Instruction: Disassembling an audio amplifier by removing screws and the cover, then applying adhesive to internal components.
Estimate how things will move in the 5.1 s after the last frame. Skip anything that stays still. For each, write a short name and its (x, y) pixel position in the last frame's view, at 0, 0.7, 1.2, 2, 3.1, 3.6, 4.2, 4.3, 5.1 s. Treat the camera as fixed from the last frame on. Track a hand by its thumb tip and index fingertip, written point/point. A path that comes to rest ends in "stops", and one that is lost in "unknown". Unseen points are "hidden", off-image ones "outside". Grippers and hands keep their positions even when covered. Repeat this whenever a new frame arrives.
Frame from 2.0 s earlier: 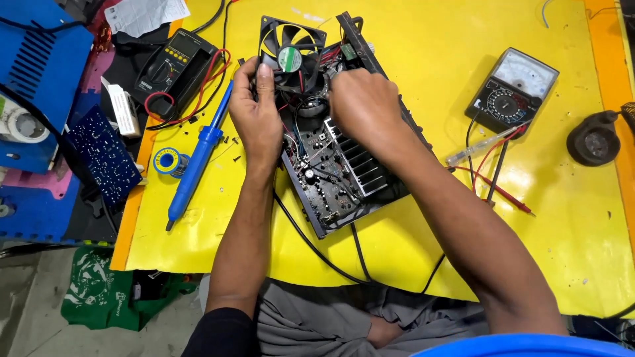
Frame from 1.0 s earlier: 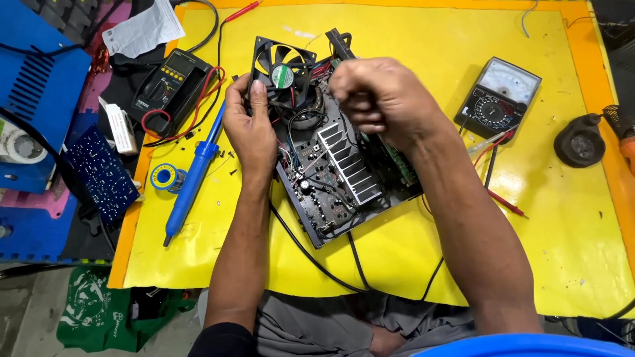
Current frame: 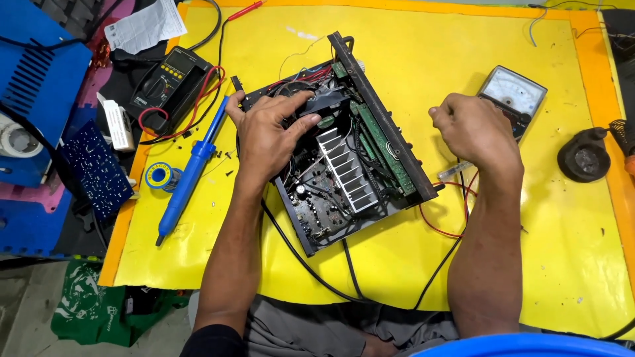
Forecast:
left hand: (320, 119)/(311, 97) (313, 124)/(308, 99) (316, 131)/(306, 106) (311, 126)/(306, 102) (312, 137)/(302, 109) (312, 134)/(306, 111) (363, 355)/outside outside outside
right hand: (437, 113)/(447, 123) (452, 121)/(448, 121) (462, 115)/(469, 116) (434, 165)/(439, 158) (434, 301)/(413, 277) (444, 188)/(441, 185) (441, 190)/(434, 175) (430, 196)/(421, 183) (459, 288)/(449, 286)

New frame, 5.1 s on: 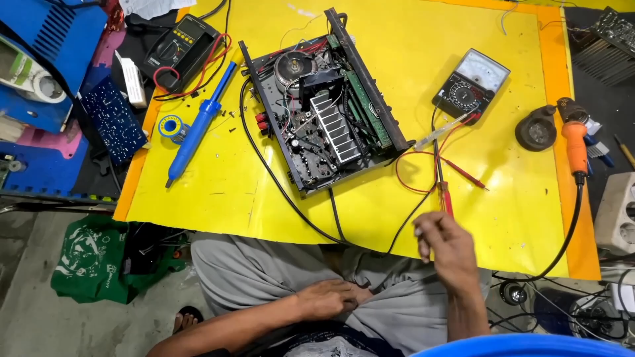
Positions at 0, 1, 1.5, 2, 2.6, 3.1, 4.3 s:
left hand: (348, 309)/(353, 306) (292, 287)/(315, 258) (334, 290)/(343, 279) (339, 292)/(359, 289) (339, 289)/(334, 288) (222, 284)/(220, 266) (293, 143)/(262, 134)
right hand: (422, 223)/(414, 222) (384, 147)/(409, 125) (370, 141)/(385, 124) (373, 141)/(384, 131) (376, 141)/(383, 135) (379, 144)/(385, 137) (399, 140)/(399, 131)

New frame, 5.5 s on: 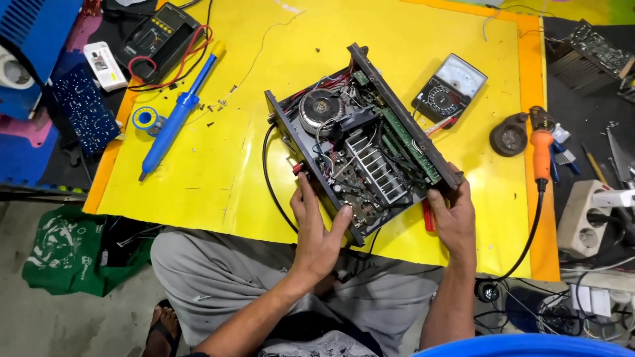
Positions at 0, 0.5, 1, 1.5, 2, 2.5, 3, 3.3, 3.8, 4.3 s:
open black amplifier chassis: (362, 149) (366, 150) (352, 143) (350, 145) (369, 144) (391, 145) (396, 150) (392, 155) (402, 148) (402, 148)
left hand: (350, 209)/(301, 174) (378, 248)/(358, 205) (374, 236)/(350, 202) (275, 35)/(280, 27) (322, 61)/(321, 59) (289, 59)/(287, 53) (252, 123)/(255, 114) (269, 118)/(278, 109) (273, 142)/(272, 118) (252, 168)/(257, 155)
right hand: (430, 192)/(448, 168) (433, 206)/(443, 193) (461, 176)/(457, 161) (448, 186)/(447, 163) (457, 193)/(457, 169) (467, 190)/(467, 169) (471, 201)/(480, 173) (460, 203)/(484, 179) outside/(616, 354) outside

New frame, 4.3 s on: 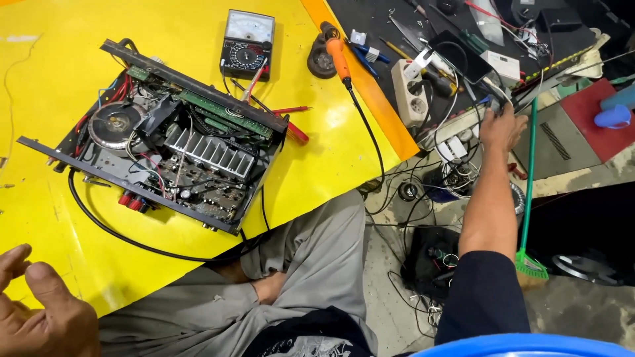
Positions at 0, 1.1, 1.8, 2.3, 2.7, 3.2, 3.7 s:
gray and blue hot glue gun: hidden (553, 69) (256, 270) (252, 260) (248, 251) (244, 240) (154, 250)
left hand: (30, 271)/(24, 254) (85, 280)/(83, 270) (303, 299)/(298, 248) outside/(50, 354) outside (285, 275)/(293, 269) (205, 289)/(223, 272)
right hand: (492, 111)/(508, 104) (600, 78)/(589, 79) (282, 301)/(281, 266) (379, 224)/(378, 225) (514, 213)/(514, 199) (326, 251)/(320, 234) (414, 207)/(408, 203)

